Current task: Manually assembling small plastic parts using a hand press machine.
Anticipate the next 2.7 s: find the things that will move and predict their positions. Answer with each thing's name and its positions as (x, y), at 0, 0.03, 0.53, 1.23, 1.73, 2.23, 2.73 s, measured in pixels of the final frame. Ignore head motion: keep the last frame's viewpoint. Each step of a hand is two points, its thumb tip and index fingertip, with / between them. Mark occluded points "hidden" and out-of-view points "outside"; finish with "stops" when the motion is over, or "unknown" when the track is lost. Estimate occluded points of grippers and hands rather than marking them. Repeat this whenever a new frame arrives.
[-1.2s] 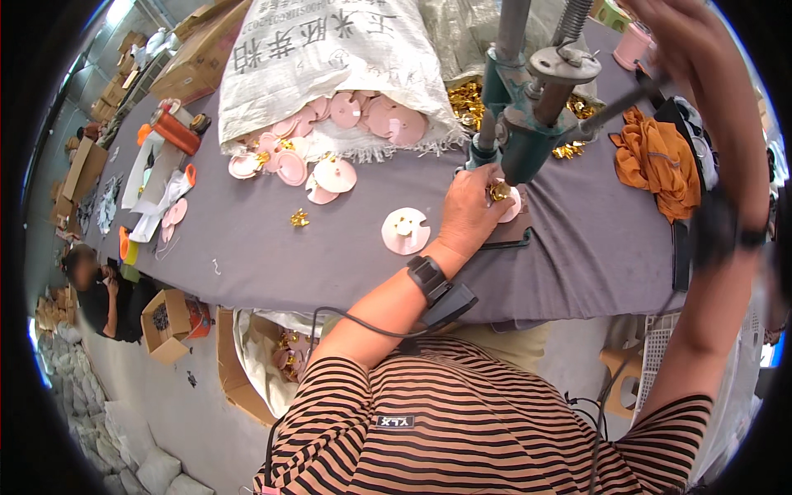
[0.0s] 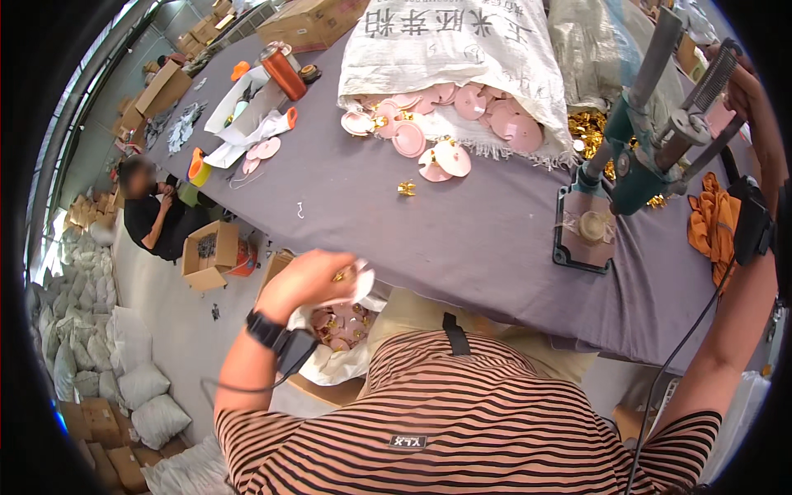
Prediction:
pink disc with gold fitting: (354, 281) (339, 294) hidden hidden hidden hidden hidden
notched pale pink disc: (361, 286) (346, 299) hidden hidden hidden hidden hidden
small gold fitting: (406, 189) (406, 189) (411, 179) hidden hidden (576, 217) (586, 211)
pink plastic disc: (453, 158) (453, 158) (453, 158) (446, 162) (507, 209) (577, 228) (589, 224)
metal hand press lever: (714, 148) (714, 146) (711, 150) (715, 147) (719, 148) (696, 125) (716, 183)
left hand: (359, 287)/(361, 273) (342, 298)/(343, 283) (414, 188)/(414, 176) (451, 165)/(451, 158) (505, 213)/(506, 201) (573, 227)/(575, 216) (585, 230)/(579, 192)
right hand: (720, 52)/(722, 61) (720, 53)/(726, 64) (726, 58)/(726, 67) (728, 58)/(719, 60) (731, 60)/(724, 62) (681, 23)/(684, 34) (758, 167)/(758, 145)

